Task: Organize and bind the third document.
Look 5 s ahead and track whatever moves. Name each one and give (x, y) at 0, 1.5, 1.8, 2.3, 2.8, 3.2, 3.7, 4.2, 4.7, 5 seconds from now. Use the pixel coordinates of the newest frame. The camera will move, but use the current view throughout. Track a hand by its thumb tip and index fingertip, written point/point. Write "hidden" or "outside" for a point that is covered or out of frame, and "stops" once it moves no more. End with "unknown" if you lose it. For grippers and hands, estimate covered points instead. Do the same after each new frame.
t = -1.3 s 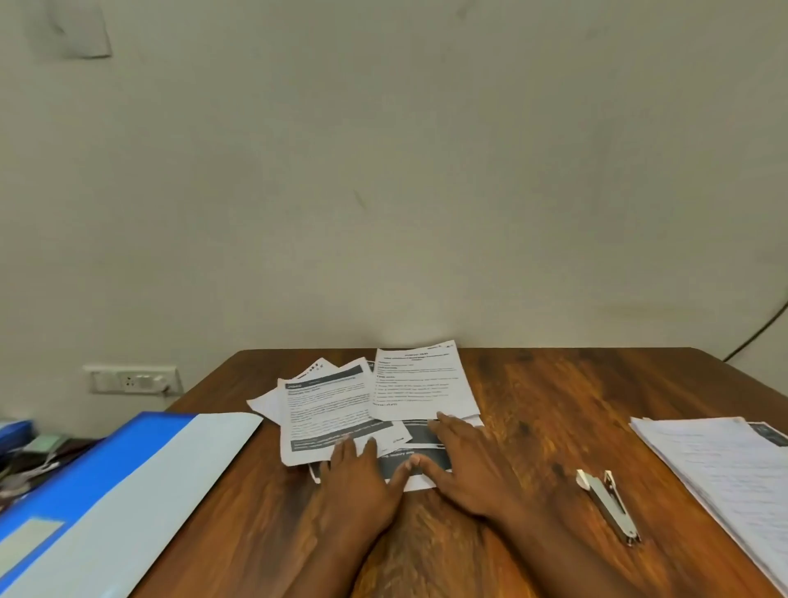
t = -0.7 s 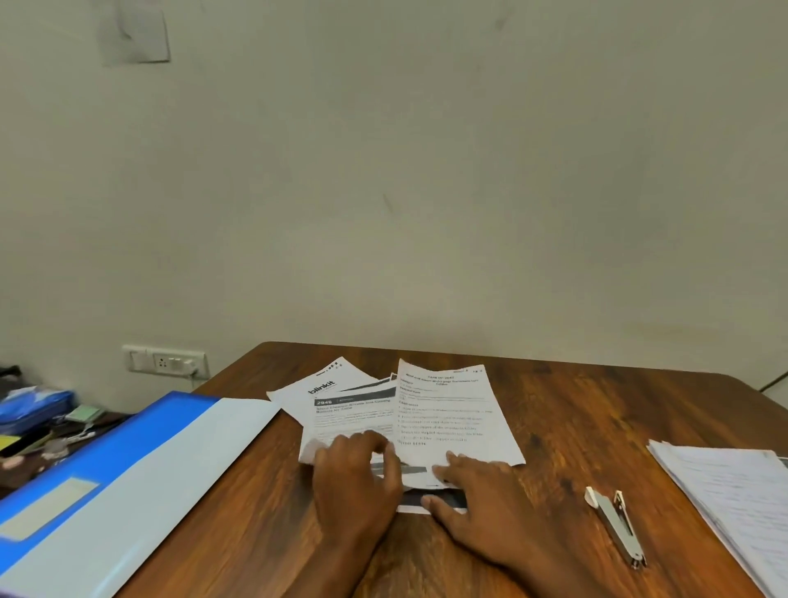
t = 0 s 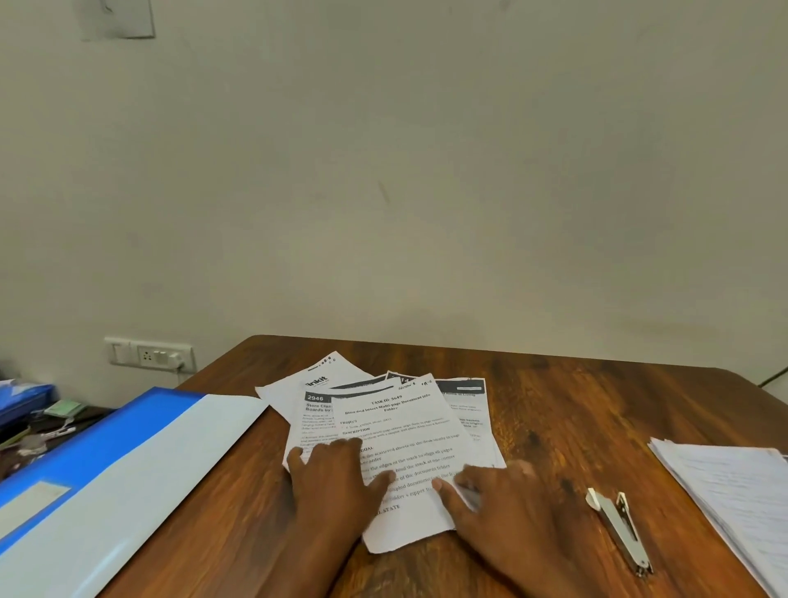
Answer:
white instruction sheet titled Task ID 3649: (406, 456) (446, 509) (459, 512) (431, 539) (419, 546) (412, 536) (410, 544) (404, 560) stops
sheet with dark header 2846: (320, 427) (347, 445) (347, 445) (347, 445) (347, 445) (340, 422) (408, 409) (469, 492) (422, 431) (424, 429)
left hand: (390, 458)/(360, 441) (461, 505)/(436, 448) (447, 482)/(422, 430) (401, 443)/(388, 410) (385, 443)/(393, 453) (386, 440)/(392, 441) (386, 440)/(394, 441) (390, 448)/(397, 449) stops
right hand: (434, 477)/(454, 481) (507, 452)/(510, 423) (509, 455)/(503, 432) (468, 470)/(462, 462) (461, 441)/(460, 447) (418, 425)/(424, 424) (462, 418)/(463, 422) (503, 483)/(502, 476) (457, 422)/(456, 432) (463, 423)/(463, 435)

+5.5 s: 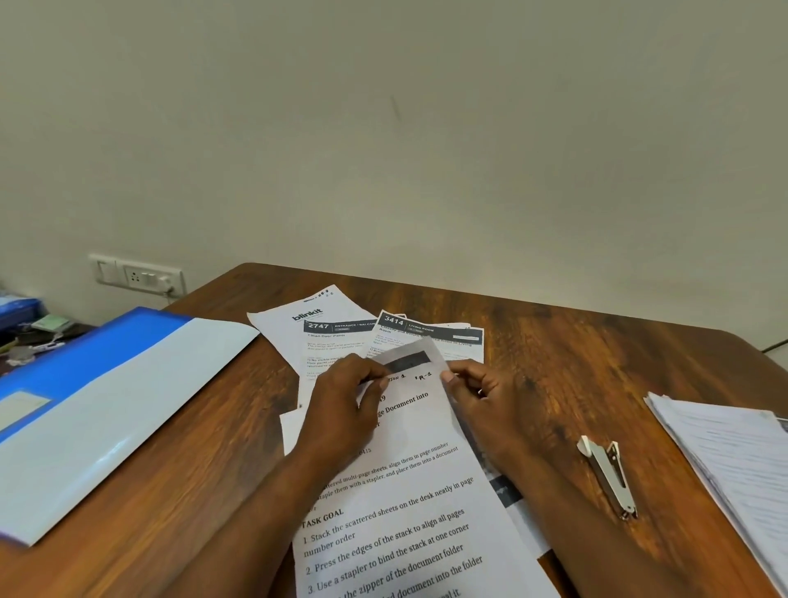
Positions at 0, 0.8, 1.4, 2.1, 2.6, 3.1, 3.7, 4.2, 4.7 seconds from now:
sheet with dark header 3414: (449, 345) (449, 345) (449, 345) (446, 361) (450, 375) (450, 384) (454, 374) (457, 383) (459, 379)
left hand: (382, 379)/(388, 377) (370, 374)/(372, 354) (369, 377)/(374, 388) (370, 376)/(375, 388) (372, 382)/(375, 396) (375, 385)/(376, 398) (374, 381)/(377, 396) (376, 382)/(379, 394) (375, 375)/(380, 386)
right hand: (446, 376)/(439, 368) (426, 402)/(429, 397) (461, 374)/(448, 383) (454, 401)/(456, 417) (463, 411)/(468, 392) (477, 368)/(480, 358) (491, 361)/(482, 369) (483, 364)/(482, 369) (491, 360)/(481, 359)

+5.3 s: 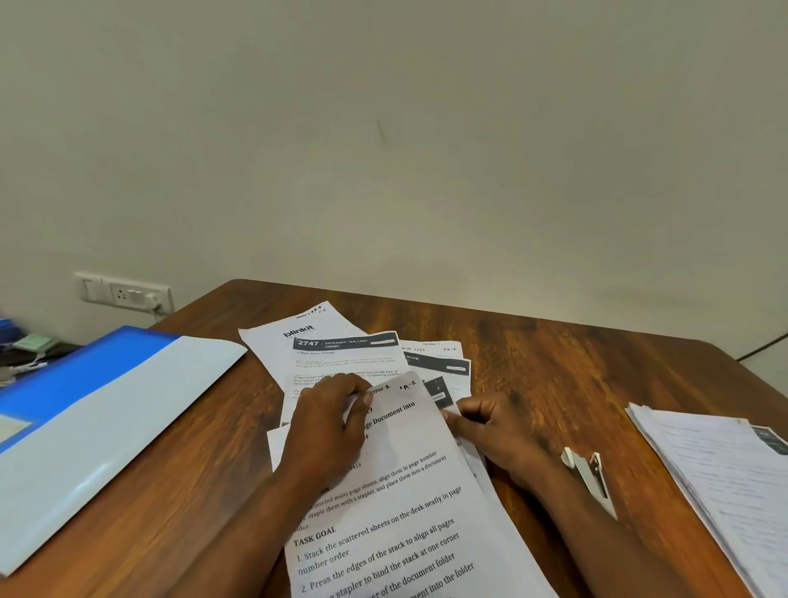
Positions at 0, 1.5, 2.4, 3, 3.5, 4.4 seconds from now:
white instruction sheet titled Task ID 3649: (394, 496) (396, 504) (390, 508) (381, 501) (382, 508) (383, 514)
sheet with dark header 2747: (345, 364) (345, 364) (345, 364) (353, 365) (372, 374) (381, 365)
sheet with dark header 659 Living Room: (446, 372) (446, 372) (446, 372) (445, 377) (457, 414) (460, 408)
left hand: (366, 394)/(370, 400) (375, 402)/(378, 409) (375, 405)/(383, 410) (366, 401)/(375, 406) (368, 409)/(375, 419) (371, 412)/(374, 426)
right hand: (440, 412)/(439, 423) (442, 420)/(443, 414) (441, 408)/(423, 394) (414, 441)/(403, 420) (453, 416)/(487, 373) (491, 392)/(492, 370)

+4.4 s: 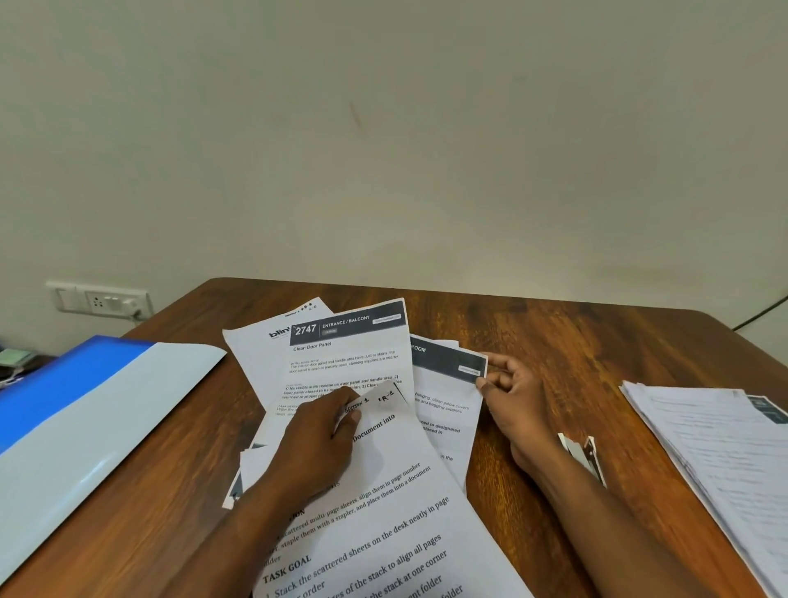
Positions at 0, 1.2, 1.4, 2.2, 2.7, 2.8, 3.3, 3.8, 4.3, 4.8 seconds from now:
white instruction sheet titled Task ID 3649: (372, 515) (374, 515) (375, 518) (373, 517) (372, 502) (371, 499) (378, 484) (431, 498) (449, 487) (443, 485)
sheet with dark header 2747: (351, 364) (369, 382) (383, 380) (386, 376) (436, 356) (459, 334) (464, 387) (480, 370) (489, 360) (485, 359)
sheet with dark header 659 Living Room: (446, 401) (456, 462) (456, 462) (456, 462) hidden hidden hidden hidden hidden hidden
left hand: (355, 409)/(359, 425) (378, 421)/(377, 437) (380, 425)/(375, 442) (376, 422)/(366, 444) (364, 410)/(367, 429) (363, 408)/(375, 418) (359, 380)/(375, 383) (408, 375)/(408, 382) (428, 366)/(433, 369) (436, 360)/(444, 355)
right hand: (480, 380)/(481, 358) (422, 381)/(425, 369) (445, 367)/(435, 372) (448, 365)/(443, 371) (519, 323)/(515, 322) (548, 307)/(548, 304) (522, 324)/(515, 314) (489, 409)/(477, 383) (493, 386)/(490, 402) (470, 405)/(455, 387)

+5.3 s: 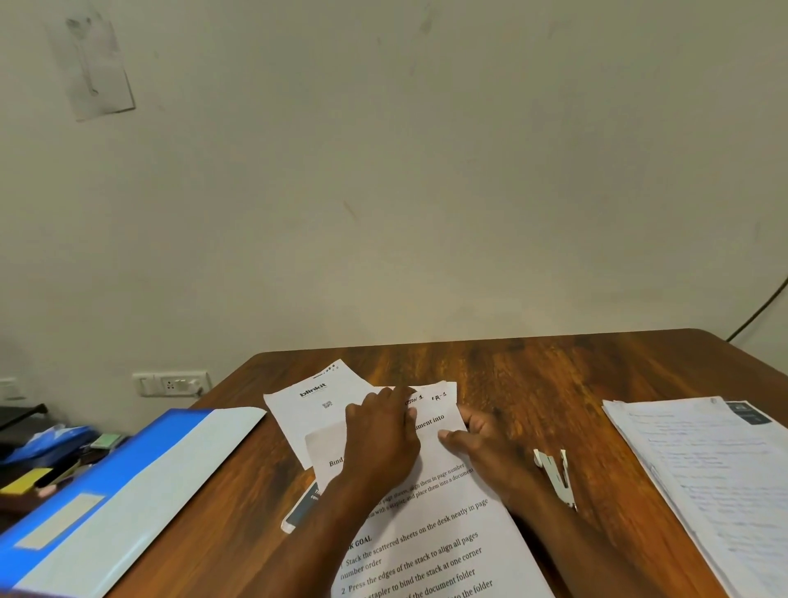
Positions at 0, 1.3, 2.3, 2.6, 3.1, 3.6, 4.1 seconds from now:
white instruction sheet titled Task ID 3649: (425, 499) (326, 473) (320, 484) (323, 486) (322, 491) (324, 491) (337, 493)
sheet with dark header 659 Living Room: hidden (418, 453) (423, 508) (428, 510) (436, 486) (442, 484) (448, 493)
left hand: (411, 400)/(413, 390) (291, 438)/(291, 437) (281, 448)/(286, 442) (285, 450)/(289, 443) (301, 453)/(299, 441) (297, 456)/(301, 441) (313, 447)/(311, 438)
right hand: (442, 432)/(429, 416) (409, 491)/(412, 447) (433, 478)/(457, 447) (430, 469)/(458, 426) (477, 415)/(471, 413) (483, 407)/(477, 417) (471, 406)/(465, 414)

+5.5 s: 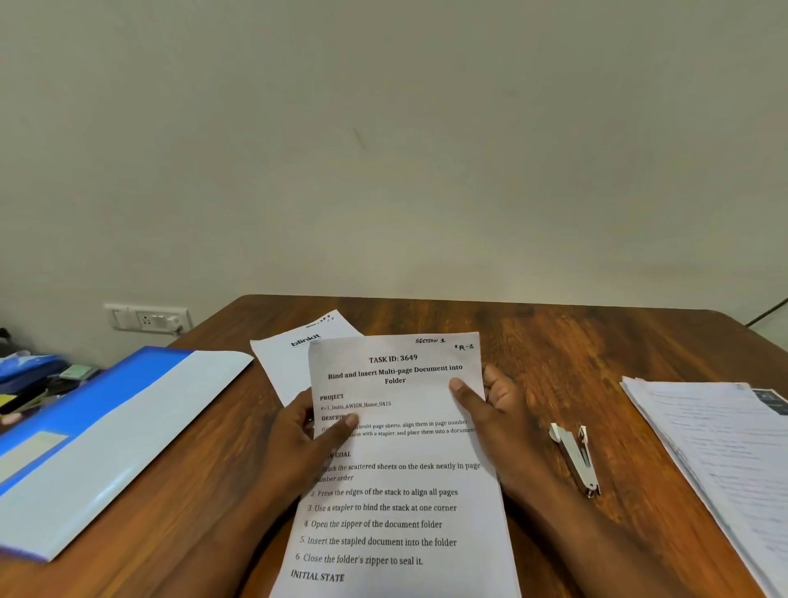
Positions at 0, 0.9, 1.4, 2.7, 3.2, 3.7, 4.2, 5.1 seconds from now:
white instruction sheet titled Task ID 3649: (396, 462) (392, 452) (439, 448) (364, 455) (348, 464) stops
white blinkit sheet: (295, 355) (295, 355) (314, 367) (395, 335) (430, 413) (403, 361) (390, 342) (402, 359)
white instruction sheet titled Task ID 2723: (426, 367) (426, 367) (426, 367) (426, 367) (456, 437) (444, 438) (473, 409) (476, 451)
left hand: (358, 417)/(343, 398) (339, 419)/(350, 420) (358, 422)/(336, 413) (321, 410)/(316, 400) (304, 417)/(302, 412) stops
right hand: (454, 385)/(448, 367) (438, 406)/(432, 389) (474, 407)/(468, 385) (429, 401)/(414, 407) (437, 419)/(455, 403) (450, 411)/(456, 403) (500, 378)/(498, 380) (437, 422)/(456, 386)

